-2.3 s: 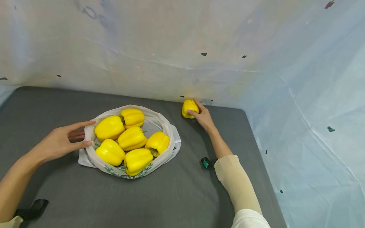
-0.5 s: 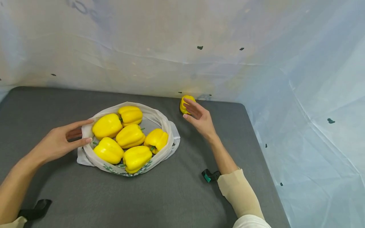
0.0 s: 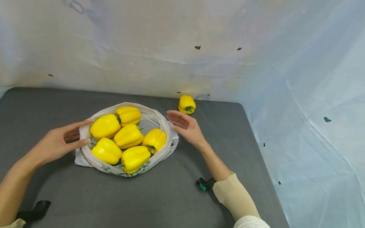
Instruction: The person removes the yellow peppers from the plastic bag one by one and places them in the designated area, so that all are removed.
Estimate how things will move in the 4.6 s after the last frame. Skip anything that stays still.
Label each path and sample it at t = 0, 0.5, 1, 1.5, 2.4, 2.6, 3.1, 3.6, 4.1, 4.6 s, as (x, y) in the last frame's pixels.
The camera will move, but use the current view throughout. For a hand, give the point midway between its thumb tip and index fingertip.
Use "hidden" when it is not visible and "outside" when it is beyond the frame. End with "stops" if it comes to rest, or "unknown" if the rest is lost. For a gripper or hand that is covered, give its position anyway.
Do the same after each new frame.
yellow bell pepper: (155, 140) (155, 140) (154, 140) (154, 139) (156, 136) (158, 134) (167, 125) (178, 118) (192, 107) (200, 100)
right hand: (169, 121) (161, 127) (156, 135) (150, 138) (154, 134) (155, 131) (165, 123) (176, 116) (191, 104) (199, 98)

